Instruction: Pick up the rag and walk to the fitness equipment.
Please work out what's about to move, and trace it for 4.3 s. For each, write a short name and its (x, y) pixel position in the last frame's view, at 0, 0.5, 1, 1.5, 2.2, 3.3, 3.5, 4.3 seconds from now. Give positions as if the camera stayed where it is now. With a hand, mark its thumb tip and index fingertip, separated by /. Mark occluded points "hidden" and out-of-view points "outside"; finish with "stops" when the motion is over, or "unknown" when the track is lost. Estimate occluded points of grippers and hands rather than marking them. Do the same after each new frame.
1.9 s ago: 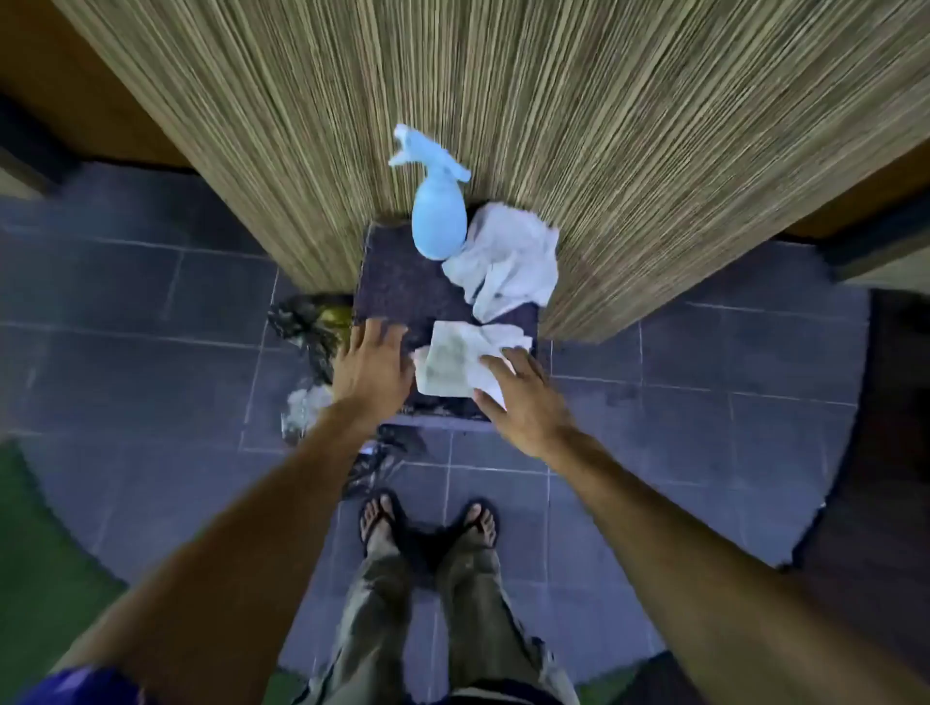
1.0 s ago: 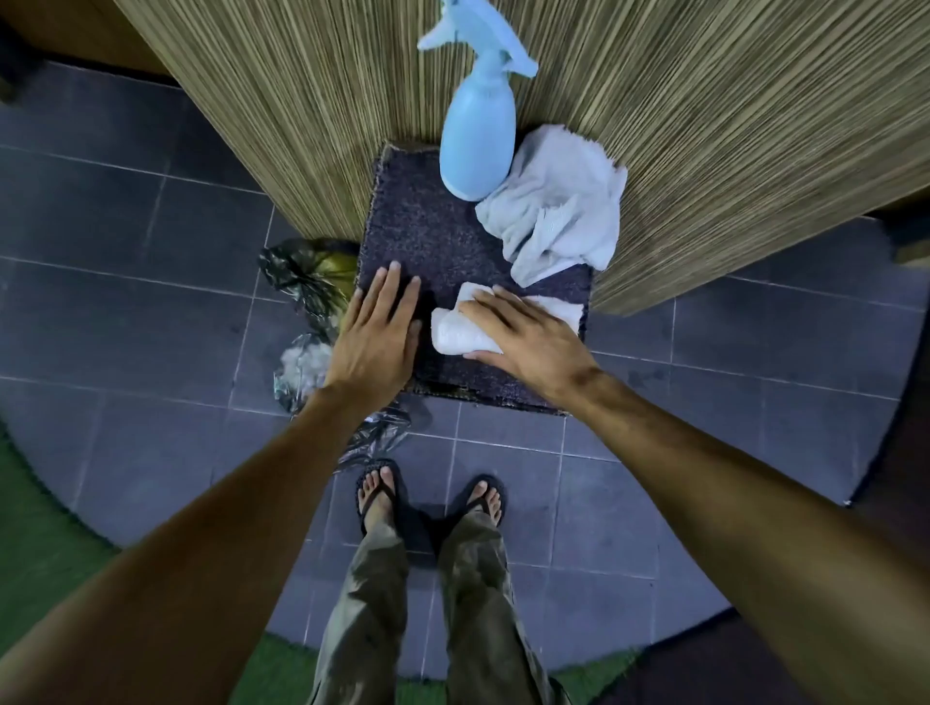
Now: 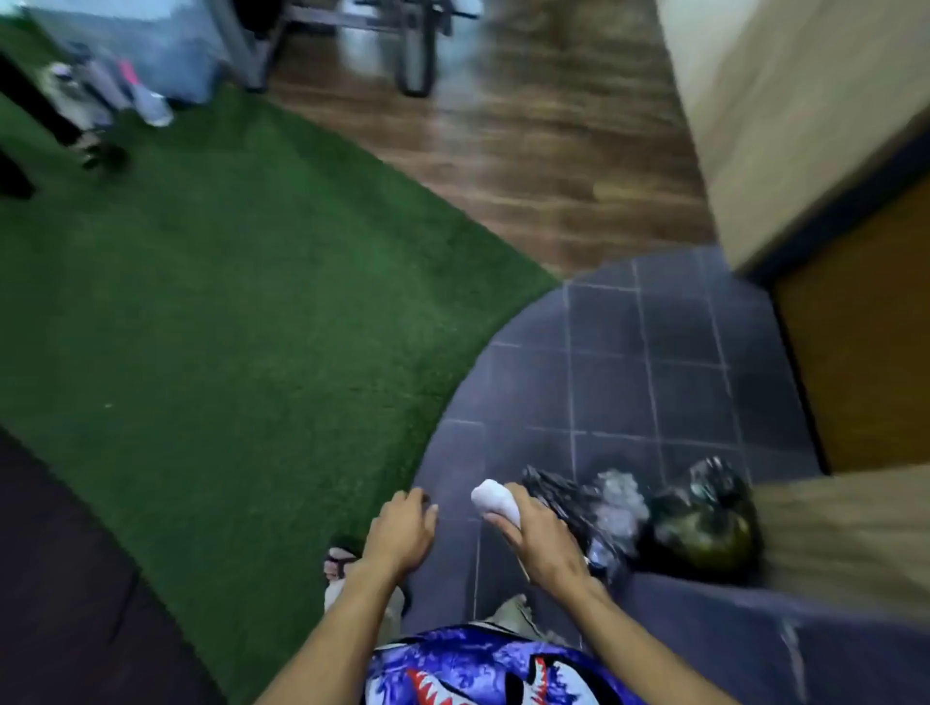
folded white rag: (503, 509) (182, 414) outside outside outside outside outside outside
left hand: (432, 505)/(423, 504) (125, 471)/(134, 480) outside outside outside outside outside outside
right hand: (482, 512)/(496, 497) (166, 424)/(181, 403) outside outside outside outside outside outside

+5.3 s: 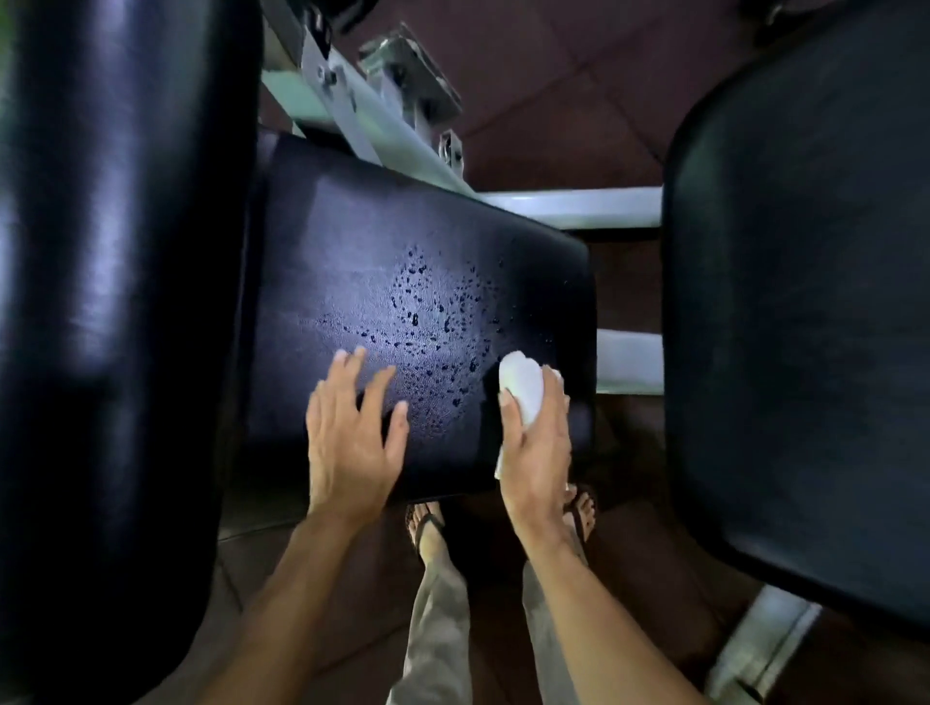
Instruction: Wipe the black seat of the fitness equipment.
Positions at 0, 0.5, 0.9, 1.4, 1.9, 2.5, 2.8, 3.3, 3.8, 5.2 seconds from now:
folded white rag: (522, 395) (551, 371) (482, 404) (487, 270) (542, 334) (451, 386) (459, 392) (449, 401) (410, 256) (470, 373)
left hand: (400, 410)/(387, 377) (389, 399)/(369, 354) (383, 398)/(370, 349) (383, 394)/(371, 348) (381, 395)/(370, 348) (381, 396)/(369, 349) (419, 375)/(406, 338) (481, 412)/(446, 364) (461, 256)/(420, 220) (517, 385)/(495, 339)
right hand: (509, 395)/(543, 369) (533, 355)/(569, 328) (457, 425)/(467, 377) (456, 262)/(481, 233) (520, 316)/(549, 292) (429, 386)/(456, 339) (527, 359)/(545, 326) (526, 361)/(547, 324) (526, 362)/(549, 325) (535, 361)/(549, 326)

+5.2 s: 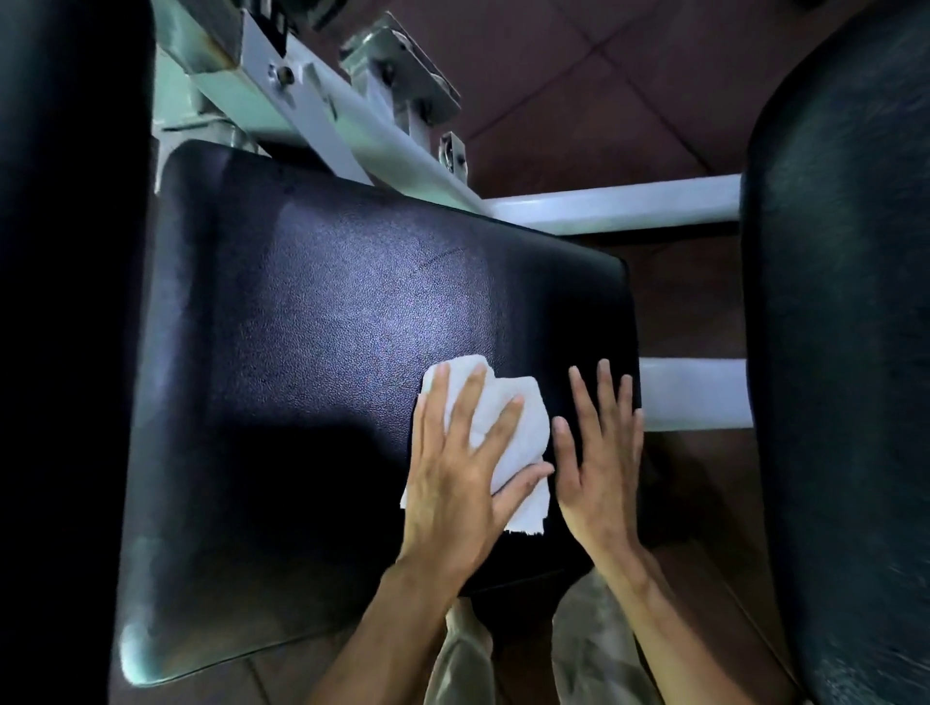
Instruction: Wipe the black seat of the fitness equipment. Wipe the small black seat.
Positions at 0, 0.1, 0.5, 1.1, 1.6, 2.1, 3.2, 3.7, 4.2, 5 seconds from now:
folded white rag: (481, 442) (484, 441) (473, 441) (502, 288) (584, 365) (485, 403) outside hidden hidden hidden
left hand: (542, 457)/(511, 395) (523, 462)/(497, 391) (377, 434)/(344, 379) (384, 433)/(346, 375) (385, 435)/(345, 378) (381, 433)/(345, 379) outside unknown
right hand: (563, 419)/(577, 370) (568, 415)/(580, 370) (437, 466)/(482, 404) (460, 279)/(523, 235) (551, 352)/(601, 318) (427, 410)/(478, 332) outside unknown

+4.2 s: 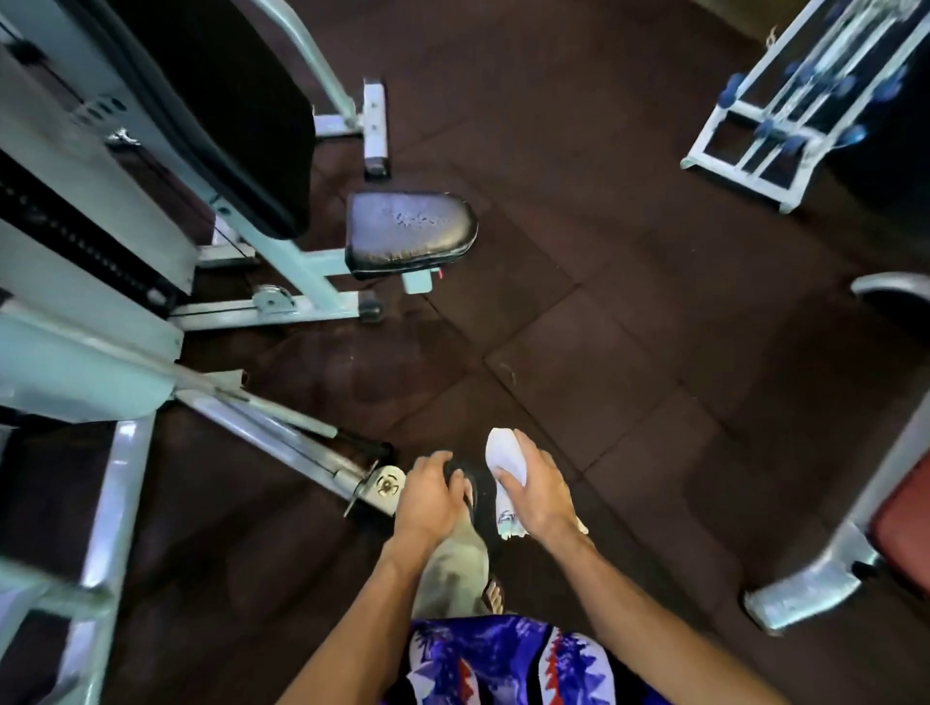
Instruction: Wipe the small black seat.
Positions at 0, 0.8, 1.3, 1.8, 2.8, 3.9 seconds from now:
folded white rag: (510, 474) (480, 254) (458, 215) (436, 203) (443, 211) (378, 227)
left hand: (456, 475)/(448, 461) (421, 256)/(414, 256) (396, 212)/(391, 211) (382, 226)/(368, 212) (381, 224)/(369, 211) (398, 234)/(387, 215)
right hand: (500, 470)/(517, 432) (470, 256)/(483, 239) (452, 217)/(461, 204) (416, 200)/(435, 189) (431, 213)/(443, 198) (446, 214)/(451, 202)

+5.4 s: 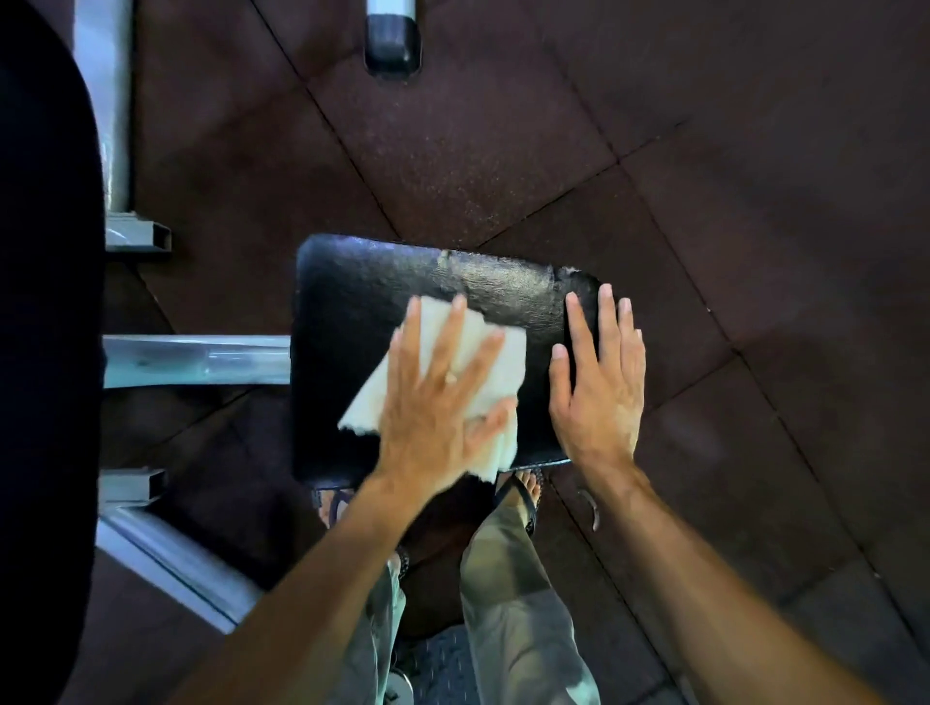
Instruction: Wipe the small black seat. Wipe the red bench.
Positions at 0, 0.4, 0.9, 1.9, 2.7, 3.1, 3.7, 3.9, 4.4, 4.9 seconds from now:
folded white rag: (440, 385) (425, 336) (472, 376) (564, 376) (547, 379) (689, 699) outside outside outside outside
left hand: (507, 395)/(489, 328) (476, 335)/(458, 282) (402, 358)/(390, 307) (397, 360)/(386, 307) (405, 361)/(392, 307) (526, 563)/(502, 471) outside outside outside outside
right hand: (565, 346)/(583, 299) (564, 346)/(579, 300) (498, 356)/(533, 308) (526, 360)/(569, 304) (506, 373)/(520, 316) (655, 616)/(697, 546) outside outside outside outside

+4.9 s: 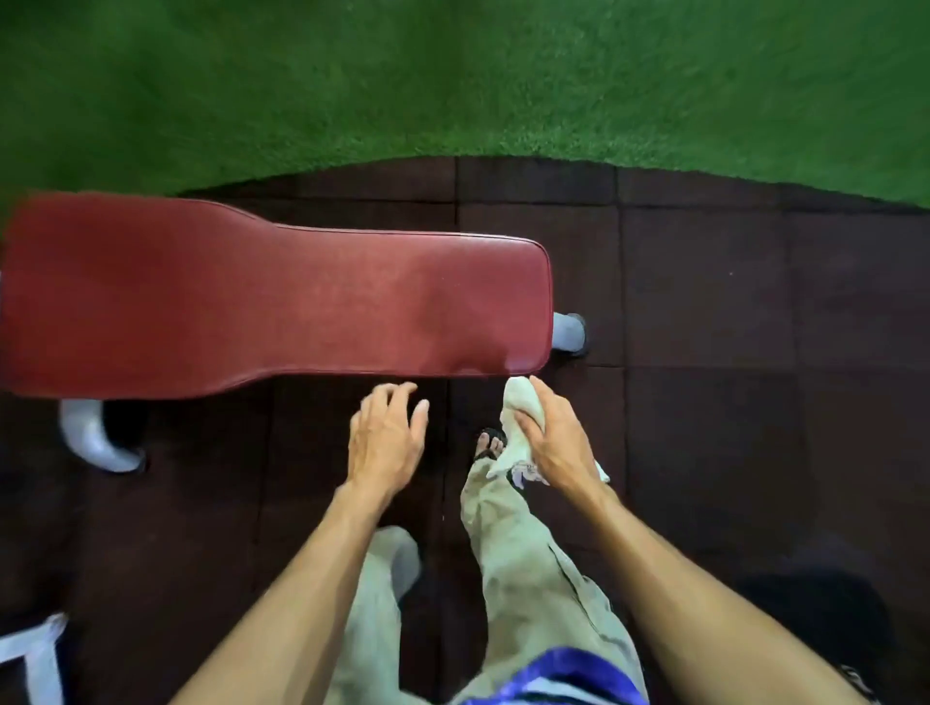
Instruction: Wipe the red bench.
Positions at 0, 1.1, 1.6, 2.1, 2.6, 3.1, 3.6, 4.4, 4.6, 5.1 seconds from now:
folded white rag: (527, 426) (500, 280) (515, 288) (497, 316) (488, 318) (469, 321) (432, 292) (384, 323) (353, 277) (343, 332)
left hand: (422, 406)/(410, 389) (385, 296)/(367, 261) (383, 295)/(365, 261) (383, 295)/(365, 262) (383, 296)/(365, 261) (381, 297)/(364, 262) (382, 296)/(365, 262) (409, 328)/(402, 299) (375, 265)/(361, 246) (372, 342)/(364, 309)
right hand: (520, 416)/(530, 379) (484, 255)/(521, 241) (502, 268)/(535, 252) (477, 315)/(500, 284) (470, 317)/(489, 290) (452, 332)/(460, 301) (413, 288)/(440, 260) (470, 313)/(487, 289) (458, 313)/(479, 288) (459, 312)/(478, 288)

